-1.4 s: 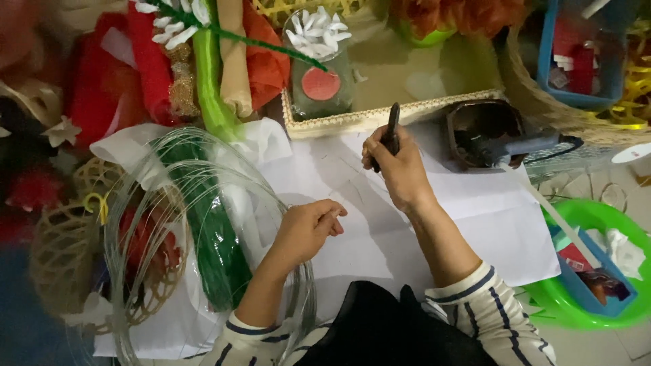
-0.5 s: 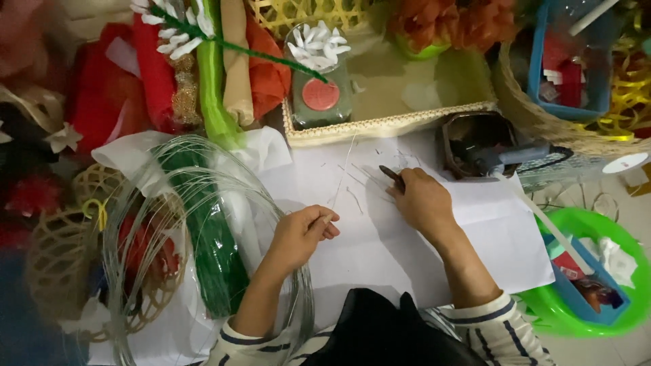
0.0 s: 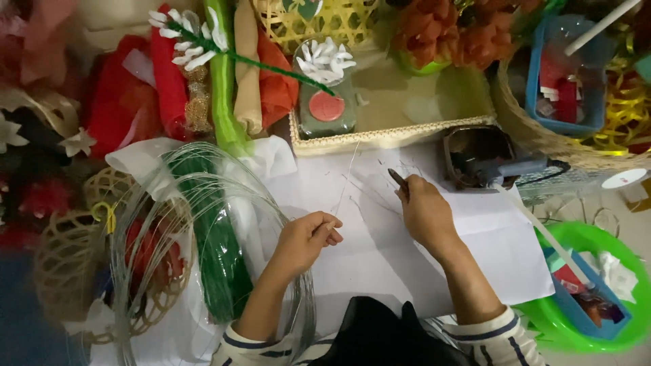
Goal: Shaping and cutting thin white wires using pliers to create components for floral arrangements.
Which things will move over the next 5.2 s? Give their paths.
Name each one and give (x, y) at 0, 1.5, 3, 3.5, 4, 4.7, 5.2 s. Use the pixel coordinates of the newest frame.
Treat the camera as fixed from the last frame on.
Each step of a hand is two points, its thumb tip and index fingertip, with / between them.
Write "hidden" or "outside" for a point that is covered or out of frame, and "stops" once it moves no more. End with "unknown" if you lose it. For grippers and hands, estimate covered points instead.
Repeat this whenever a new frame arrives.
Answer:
small dark pliers: (400, 182) (372, 181) (370, 183) (373, 187) (366, 240) (345, 250) (340, 245)
short thin wire piece: (348, 177) (339, 205) (344, 209) (351, 194) (358, 179) (366, 178) (359, 176)
left hand: (329, 224)/(340, 227) (331, 225)/(341, 227) (335, 227)/(346, 227) (343, 219)/(349, 222) (346, 216)/(350, 222) (349, 217)/(351, 226) (345, 213)/(349, 219)
right hand: (400, 192)/(408, 194) (347, 190)/(352, 188) (347, 187)/(352, 189) (352, 187)/(353, 189) (359, 239)/(352, 231) (346, 258)/(349, 253) (349, 256)/(351, 246)

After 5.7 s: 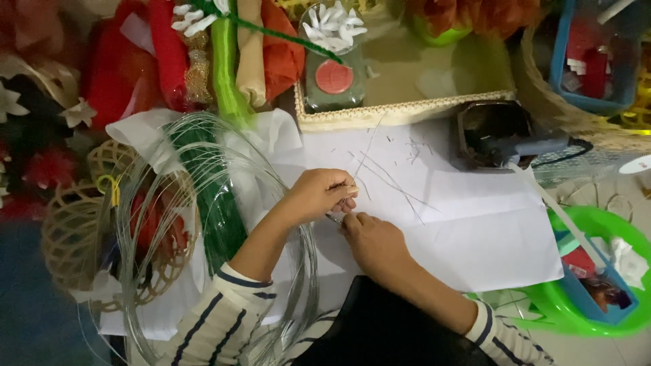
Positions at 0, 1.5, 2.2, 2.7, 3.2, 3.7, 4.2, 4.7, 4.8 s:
short thin wire piece: (368, 147) (373, 149) (369, 156) (363, 160) (376, 150) (375, 154) hidden hidden hidden
left hand: (352, 189)/(356, 197) (356, 192)/(357, 201) (356, 196)/(352, 203) (355, 195)/(352, 203) (356, 192)/(357, 201) (362, 191)/(362, 195) (368, 193)/(362, 196) (317, 216)/(316, 202) (316, 219)/(303, 215)
right hand: (349, 231)/(350, 227) (342, 234)/(346, 228) (339, 232)/(346, 226) (347, 236)/(347, 223) (344, 225)/(345, 230) (344, 228)/(353, 228) (344, 229)/(354, 233) (343, 227)/(350, 241) (347, 229)/(352, 244)

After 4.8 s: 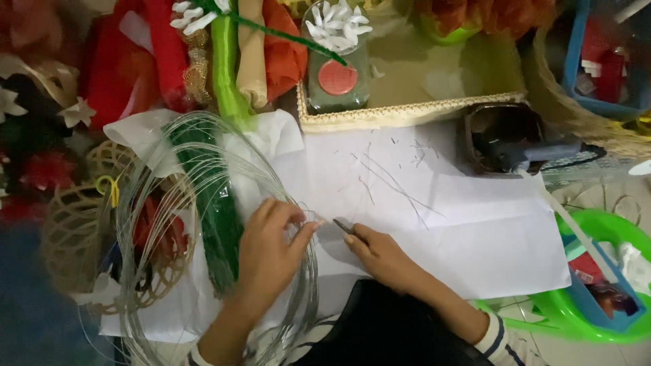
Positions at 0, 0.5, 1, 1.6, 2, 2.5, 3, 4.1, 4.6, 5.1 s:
small dark pliers: (348, 229) (346, 240) (349, 220) (350, 244) (341, 220) (346, 230) (343, 227) (345, 228) (342, 232) (344, 237)
left hand: (317, 226)/(304, 221) (312, 248)/(316, 249) (320, 240)/(330, 248) (319, 244)/(324, 242) (323, 241)/(326, 249) (318, 240)/(322, 249) (322, 243)/(319, 254) (318, 244)/(312, 250) (325, 246)/(326, 247) (329, 236)/(333, 233)
right hand: (348, 234)/(353, 249) (347, 242)/(359, 265) (350, 227)/(365, 231) (358, 247)/(367, 269) (345, 226)/(359, 233) (351, 238)/(358, 257) (340, 235)/(349, 235) (347, 234)/(357, 253) (347, 237)/(357, 257) (336, 237)/(341, 261)

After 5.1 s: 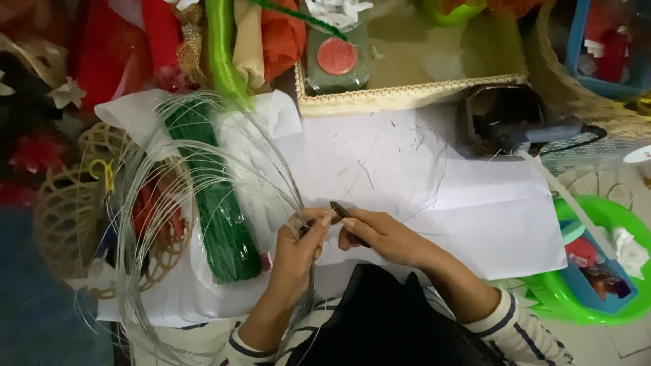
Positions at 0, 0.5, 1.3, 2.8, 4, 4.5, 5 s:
small dark pliers: (345, 218) (347, 219) (348, 219) (425, 163) (403, 194) (386, 153) (406, 173)
right hand: (337, 217)/(342, 242) (341, 218)/(332, 235) (346, 216)/(345, 239) (421, 177)/(426, 163) (428, 191)/(420, 191) (389, 159)/(397, 159) (415, 191)/(411, 178)

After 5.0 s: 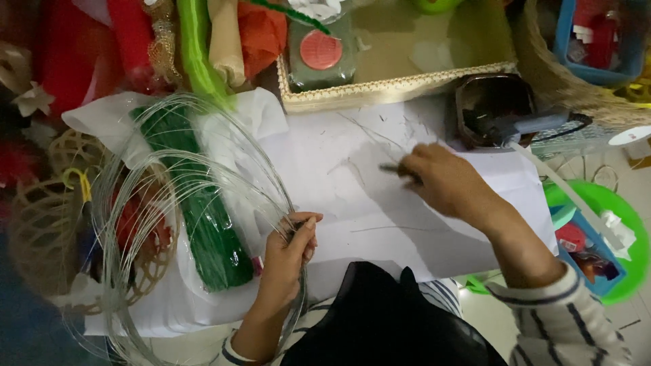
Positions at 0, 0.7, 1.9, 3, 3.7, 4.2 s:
small dark pliers: (398, 170) (386, 180) (369, 174) (350, 173) (331, 190) (322, 212)
left hand: (312, 221)/(321, 218) (312, 222)/(322, 220) (308, 223)/(320, 219) (284, 200)/(309, 195) (263, 214)/(283, 210) (278, 268)/(287, 238)
right hand: (407, 187)/(403, 174) (388, 184)/(393, 183) (371, 181)/(377, 182) (343, 185)/(340, 169) (318, 200)/(316, 199) (307, 225)/(315, 228)

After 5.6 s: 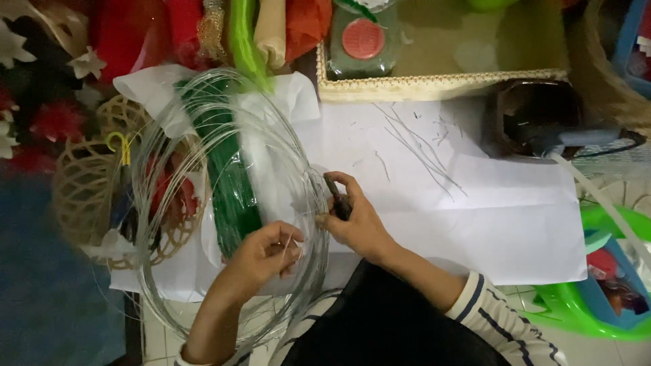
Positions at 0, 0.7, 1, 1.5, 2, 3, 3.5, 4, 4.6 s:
small dark pliers: (339, 198) (341, 188) (342, 189) (344, 188) (353, 174) (341, 210) (344, 209) (353, 214) (378, 183)
left hand: (298, 252)/(301, 241) (247, 206)/(252, 191) (234, 204)/(229, 186) (213, 175)/(208, 163) (232, 191)/(242, 168) (281, 215)/(286, 198) (278, 217)/(289, 200) (300, 221)/(308, 210) (318, 196)/(309, 178)
right hand: (319, 218)/(327, 179) (322, 209)/(327, 167) (325, 209)/(328, 169) (325, 209)/(332, 172) (334, 185)/(331, 178) (325, 228)/(320, 217) (338, 217)/(323, 216) (339, 227)/(324, 218) (363, 202)/(359, 192)

